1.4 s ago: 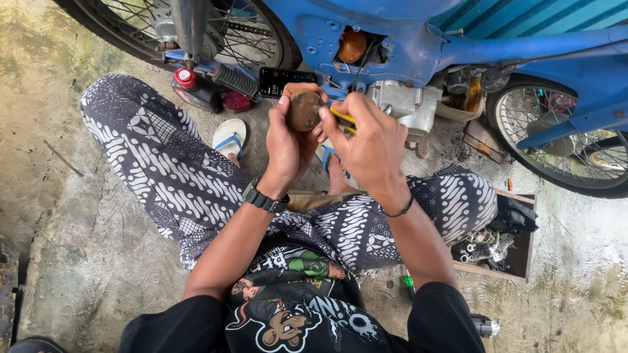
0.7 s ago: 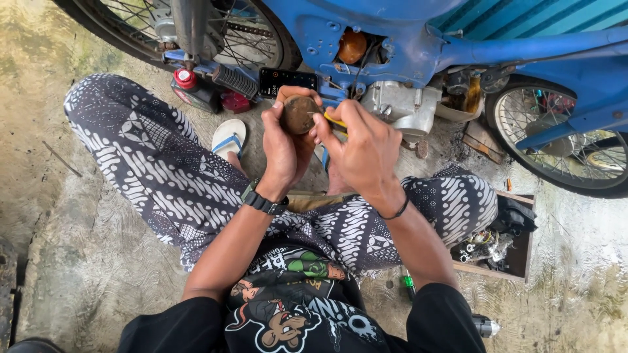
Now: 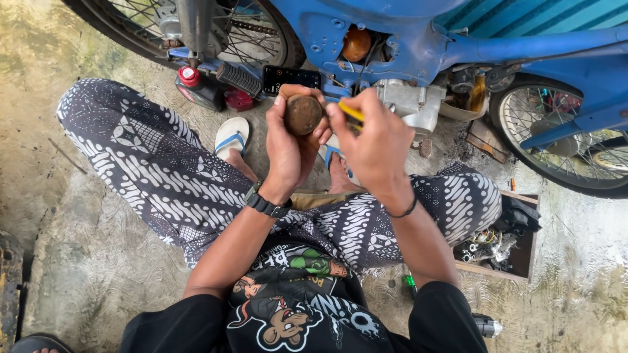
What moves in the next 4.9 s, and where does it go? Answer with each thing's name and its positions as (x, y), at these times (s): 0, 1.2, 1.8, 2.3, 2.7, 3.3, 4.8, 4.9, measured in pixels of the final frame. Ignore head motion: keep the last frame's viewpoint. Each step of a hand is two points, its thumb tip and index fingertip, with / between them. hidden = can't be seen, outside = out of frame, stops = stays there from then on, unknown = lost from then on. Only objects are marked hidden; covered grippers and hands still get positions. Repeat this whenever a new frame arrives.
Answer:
yellow utility knife: (350, 113) (343, 148) (330, 131) (337, 124) (334, 142) (325, 135) (330, 138) (330, 139)
left hand: (281, 96)/(307, 91) (319, 131)/(311, 99) (268, 98)/(298, 91) (277, 95)/(303, 88) (278, 100)/(306, 95) (270, 92)/(299, 90) (273, 100)/(300, 98) (273, 102)/(301, 99)
right hand: (327, 108)/(347, 108) (323, 142)/(338, 140) (313, 123)/(325, 129) (322, 115)/(333, 121) (317, 133)/(331, 137) (310, 129)/(322, 133) (313, 130)/(325, 136) (313, 131)/(326, 138)

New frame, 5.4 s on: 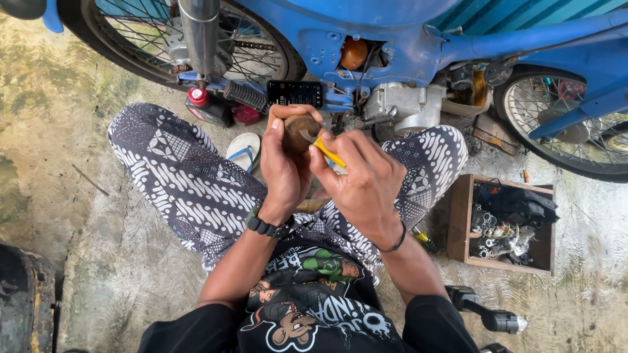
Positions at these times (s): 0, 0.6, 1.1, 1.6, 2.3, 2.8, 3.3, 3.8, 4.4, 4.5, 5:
yellow utility knife: (330, 153) (328, 151) (327, 151) (329, 150) (328, 146) (328, 148) (327, 144) (327, 146) (321, 146) stops
left hand: (278, 121)/(303, 115) (276, 120)/(299, 115) (272, 118)/(296, 111) (273, 122)/(297, 115) (272, 122)/(292, 115) (271, 125)/(291, 119) (270, 125)/(289, 118) (270, 124)/(290, 116) (267, 124)/(286, 117) (272, 123)/(292, 117) (272, 123)/(292, 116)
right hand: (315, 146)/(325, 149) (313, 143)/(323, 148) (307, 143)/(324, 150) (307, 141)/(322, 148) (304, 135)/(323, 143) (303, 137)/(324, 145) (299, 132)/(321, 141) (303, 135)/(320, 142) (297, 136)/(315, 142) (298, 130)/(317, 136) (297, 135)/(316, 141)

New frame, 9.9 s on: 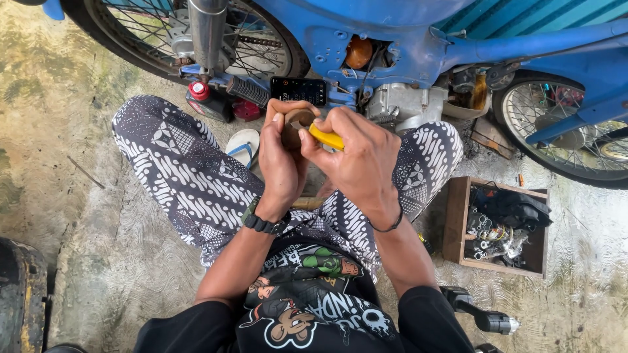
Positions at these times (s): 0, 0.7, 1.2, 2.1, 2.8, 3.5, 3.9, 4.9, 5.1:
yellow utility knife: (327, 137) (327, 137) (327, 136) (327, 134) (326, 133) (321, 137) (341, 136) stops
left hand: (280, 116)/(301, 110) (284, 117)/(304, 110) (283, 118)/(306, 112) (283, 118)/(306, 111) (282, 118)/(306, 113) (279, 119)/(299, 111) (270, 115)/(292, 99) (278, 113)/(305, 102) (282, 114)/(308, 105)
right hand: (306, 132)/(323, 136) (307, 131)/(323, 135) (307, 130)/(323, 136) (308, 125)/(324, 132) (306, 124)/(322, 132) (297, 124)/(316, 129) (323, 117)/(324, 120) stops

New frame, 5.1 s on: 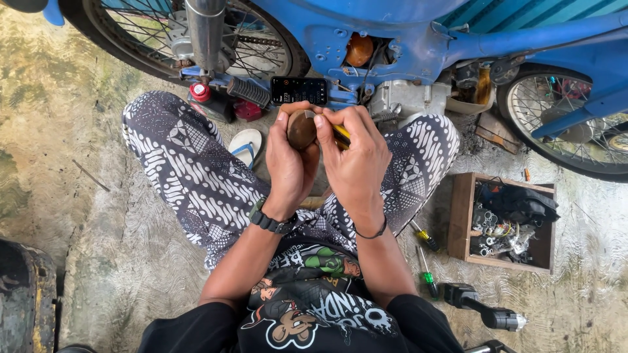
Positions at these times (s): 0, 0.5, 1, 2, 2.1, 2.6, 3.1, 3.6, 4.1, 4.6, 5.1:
yellow utility knife: (339, 132) (336, 137) (337, 138) (337, 138) (332, 143) (329, 143) (330, 140) (332, 137) stops
right hand: (318, 117)/(325, 125) (312, 119)/(325, 128) (315, 120)/(323, 129) (313, 122)/(327, 129) (308, 130)/(322, 135) (305, 130)/(319, 137) (306, 127)/(320, 133) (310, 122)/(323, 131) stops

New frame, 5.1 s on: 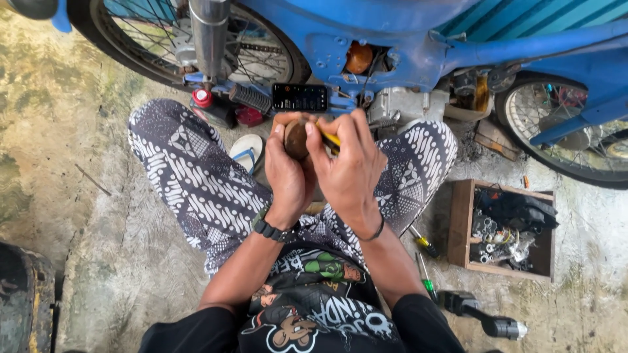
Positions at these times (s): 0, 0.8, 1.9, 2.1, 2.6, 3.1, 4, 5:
round brown metal part: (296, 138) (298, 141) (306, 141) (306, 140) (306, 141) (307, 140) (316, 138) (329, 118)
yellow utility knife: (332, 141) (334, 143) (338, 149) (338, 147) (339, 144) (385, 141) (387, 139) (390, 118)
left hand: (282, 128)/(305, 117) (286, 128)/(309, 119) (295, 129)/(317, 119) (296, 127)/(317, 117) (297, 127)/(319, 116) (287, 126)/(310, 118) (296, 117)/(317, 113) (316, 102)/(333, 103)
right hand: (311, 126)/(323, 135) (312, 127)/(327, 134) (316, 134)/(329, 143) (315, 132)/(328, 140) (318, 129)/(330, 137) (370, 119)/(369, 127) (374, 125)/(363, 120) (373, 119)/(376, 105)

